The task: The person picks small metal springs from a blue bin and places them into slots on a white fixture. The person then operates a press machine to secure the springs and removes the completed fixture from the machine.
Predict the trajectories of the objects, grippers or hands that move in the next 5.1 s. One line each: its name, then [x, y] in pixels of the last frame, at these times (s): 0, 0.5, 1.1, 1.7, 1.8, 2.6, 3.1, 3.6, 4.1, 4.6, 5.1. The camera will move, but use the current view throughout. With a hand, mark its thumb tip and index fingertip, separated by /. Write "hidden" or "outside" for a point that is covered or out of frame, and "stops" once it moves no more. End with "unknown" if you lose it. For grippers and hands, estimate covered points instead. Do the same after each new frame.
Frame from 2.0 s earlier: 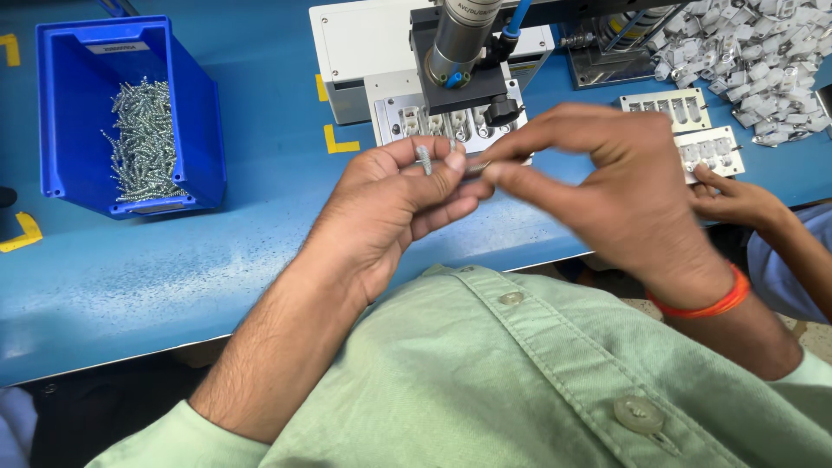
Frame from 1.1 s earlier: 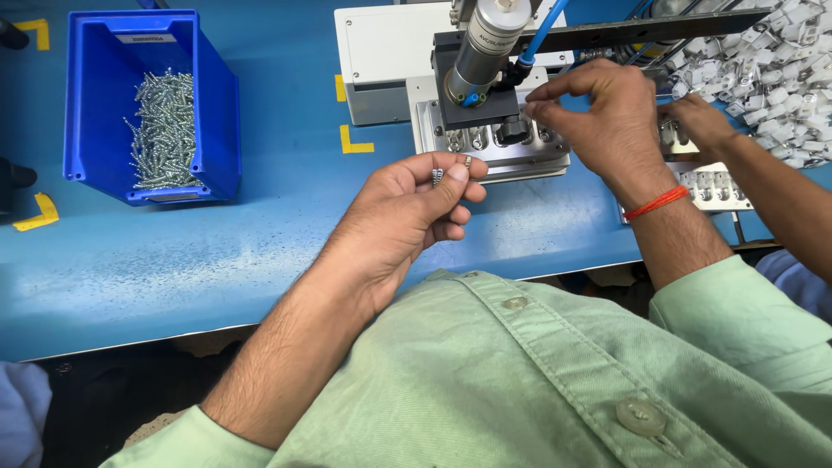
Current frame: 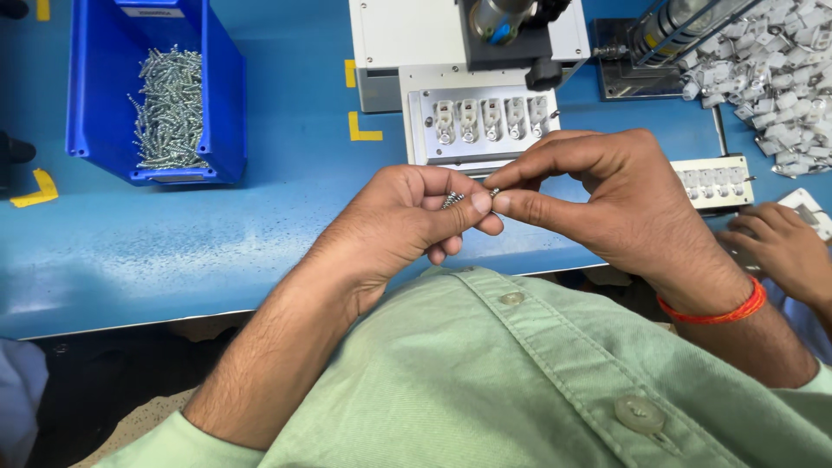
metal five-slot fixture with white parts: [487, 122] [487, 122] [487, 122] [487, 122] [487, 122] [487, 122] [487, 122] [487, 122] [487, 122] [487, 122] [412, 125]
bunch of small metal springs: [452, 199] [364, 192] [368, 180] [358, 140] [363, 147] [367, 165] [350, 157] [334, 149] [314, 225] hidden hidden
left hand: [490, 201]/[491, 210] [374, 195]/[394, 181] [372, 193]/[387, 175] [371, 152]/[380, 137] [375, 155]/[384, 138] [372, 184]/[378, 162] [381, 185]/[394, 175] [342, 158]/[356, 149] [319, 228]/[336, 227] [297, 264]/[311, 257] [251, 412]/[269, 406]
right hand: [500, 206]/[493, 181] [446, 107]/[447, 94] [408, 144]/[400, 115] [406, 129]/[400, 126] [410, 108]/[403, 107] [403, 122]/[401, 113] [384, 173]/[366, 158] [385, 108]/[384, 94] [381, 117]/[378, 101] [384, 143]/[384, 96] [427, 173]/[404, 87]

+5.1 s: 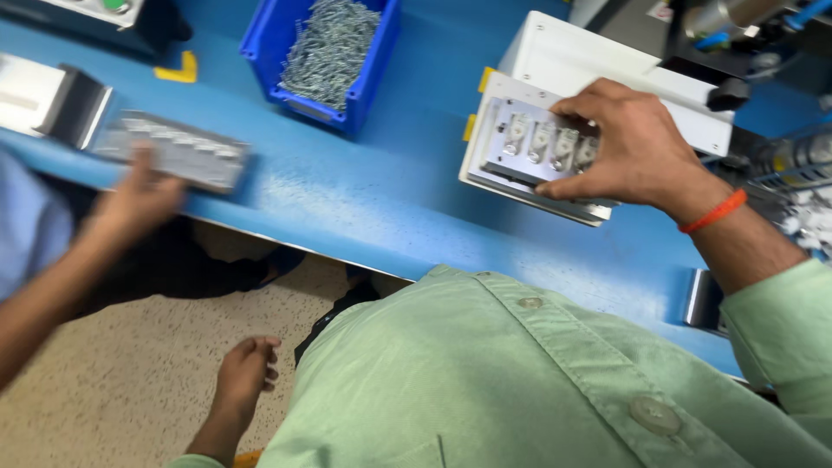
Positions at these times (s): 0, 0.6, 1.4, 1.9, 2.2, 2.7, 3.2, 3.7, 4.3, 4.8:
metal five-slot fixture with white parts: [562, 147] [350, 41] outside stops
metal five-slot fixture with white parts: [806, 310] [806, 310] [806, 310] [806, 310] [806, 310] [805, 321] [562, 166] [542, 161] [538, 152] [538, 152]
empty metal five-slot fixture: [175, 149] [175, 149] [281, 200] [510, 224] [760, 240] stops
left hand: [264, 346]/[280, 348] [255, 382]/[270, 376] [247, 383]/[261, 379] [275, 321]/[286, 324] [289, 314]/[298, 320] [290, 316]/[301, 319] [293, 318]/[304, 321] [289, 342]/[301, 339] [295, 350]/[307, 346] [315, 231]/[327, 236]
right hand: [545, 195]/[557, 112] [350, 91]/[370, 36] [328, 242]/[307, 199] [531, 260]/[537, 223] [756, 294]/[760, 253] [739, 347]/[764, 279] [523, 208]/[540, 118] [510, 216]/[532, 120] [708, 54]/[698, 43] [705, 151]/[679, 140]

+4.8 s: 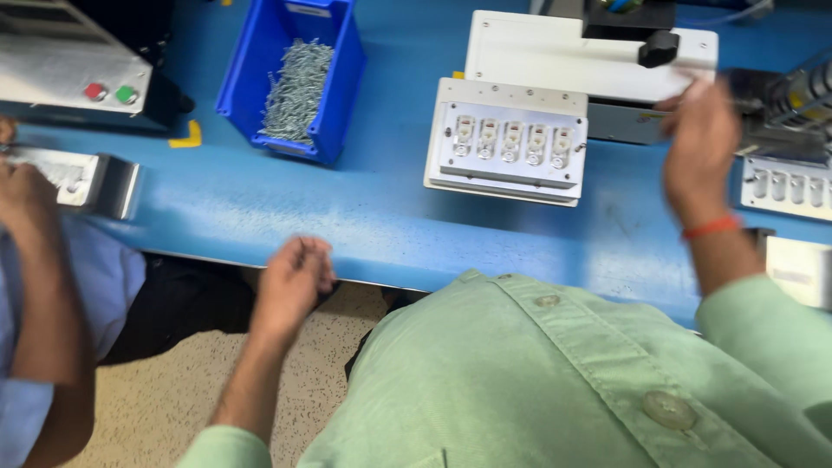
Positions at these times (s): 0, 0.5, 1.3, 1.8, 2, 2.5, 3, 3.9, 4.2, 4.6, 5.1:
bunch of small metal springs: hidden hidden [280, 76] [277, 68] [277, 71] [258, 62] [258, 60] [467, 149] [481, 159] [473, 171] [443, 219]
small metal spring: hidden hidden hidden hidden hidden hidden hidden [492, 152] [510, 160] [555, 144] hidden
left hand: [316, 255]/[329, 257] [304, 100]/[301, 66] [269, 69]/[278, 55] [261, 58]/[271, 55] [257, 64]/[273, 61] [245, 61]/[259, 38] [247, 44]/[260, 22] [480, 106]/[509, 86] [499, 115]/[527, 97] [488, 133]/[509, 127] [471, 204]/[480, 225]
right hand: [695, 98]/[668, 93] [539, 275]/[569, 223] [541, 276]/[571, 225] unknown

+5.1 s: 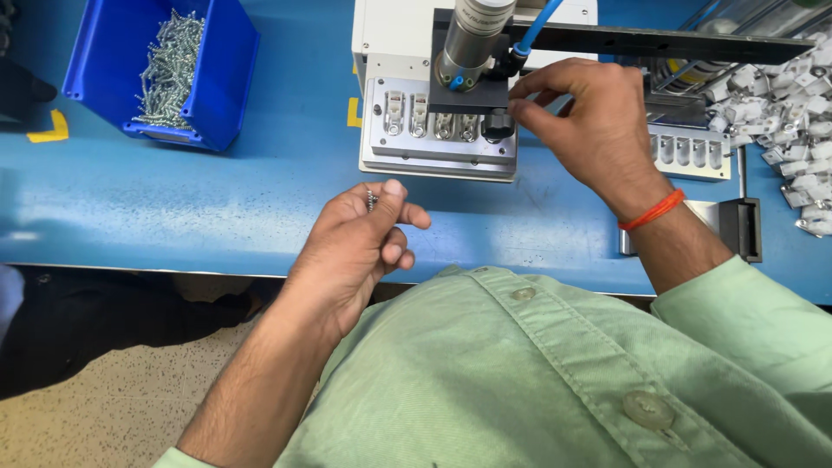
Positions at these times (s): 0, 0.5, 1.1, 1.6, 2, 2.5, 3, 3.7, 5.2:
bunch of small metal springs: [372, 199] [410, 177] [440, 170] [377, 242] [385, 199] [437, 174] [493, 151] [496, 169] hidden
small metal spring: hidden hidden hidden hidden hidden hidden hidden [561, 93] [456, 211]
left hand: [397, 180]/[411, 202] [452, 179]/[420, 94] [480, 171]/[467, 123] [379, 214]/[398, 215] [401, 199]/[426, 202] [446, 187]/[446, 151] [509, 166]/[495, 143] [490, 158]/[516, 166] [330, 168]/[316, 150]
right hand: [523, 107]/[521, 92] [552, 76]/[560, 66] [548, 130]/[542, 118] [524, 114]/[524, 98] [527, 111]/[524, 99] [547, 105]/[555, 88] [525, 137]/[522, 134] [586, 95]/[572, 90] [471, 207]/[464, 210]

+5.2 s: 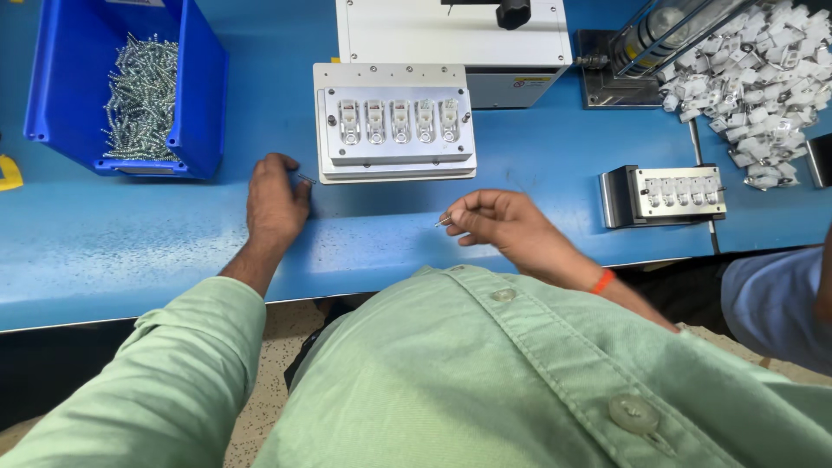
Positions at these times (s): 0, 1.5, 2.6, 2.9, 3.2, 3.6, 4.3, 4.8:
small metal spring: [443, 221] [410, 118] hidden hidden hidden hidden hidden hidden
left hand: [306, 183]/[291, 166] [295, 256]/[277, 249] [364, 156]/[377, 167] [378, 134]/[392, 151] [365, 129]/[379, 151] [335, 208]/[353, 194] [349, 184]/[350, 59] [289, 192]/[197, 115]
right hand: [458, 216]/[451, 219] [419, 118]/[419, 106] [388, 159]/[380, 141] [392, 149]/[382, 130] [407, 115]/[403, 105] [401, 124]/[401, 115] [382, 152]/[379, 139] [377, 124]/[375, 114]

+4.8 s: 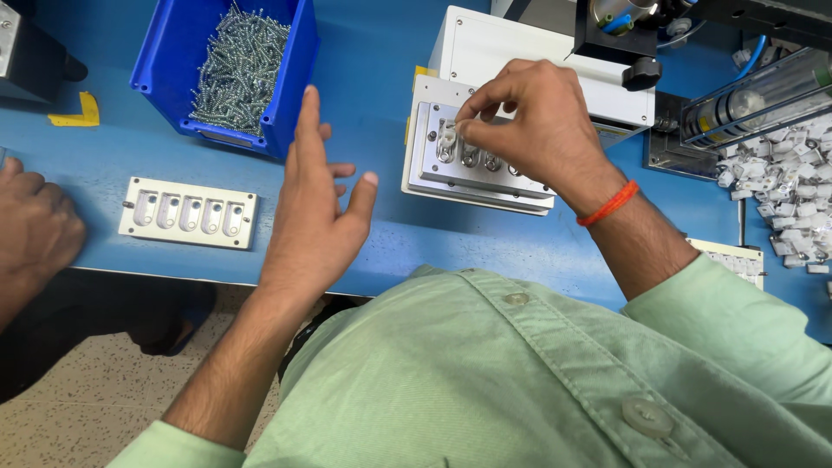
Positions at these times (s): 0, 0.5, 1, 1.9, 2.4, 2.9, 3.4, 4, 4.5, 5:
metal five-slot fixture with white parts: [490, 147] [472, 152] [240, 65] outside stops
empty metal five-slot fixture: [189, 213] [189, 213] [189, 213] [192, 238] [557, 208] [697, 221] [697, 221] [697, 221] hidden hidden
metal five-slot fixture with white parts: [731, 264] [731, 264] [731, 264] [731, 264] [731, 264] [692, 270] [571, 195] [442, 154] [434, 145] [434, 145]
left hand: [370, 179]/[305, 90] [322, 237]/[299, 190] [254, 322]/[248, 302] [223, 399]/[225, 383] [225, 374]/[232, 357] [250, 347]/[255, 339] [251, 347]/[254, 339] [252, 366]/[256, 359] [252, 359]/[254, 350] [254, 316]/[256, 325]
right hand: [462, 130]/[463, 121] [475, 199]/[472, 109] [261, 112]/[267, 46] [270, 274]/[252, 228] [587, 235]/[584, 198] [681, 301]/[684, 241] [571, 242]/[581, 157] [437, 215]/[442, 119] unknown

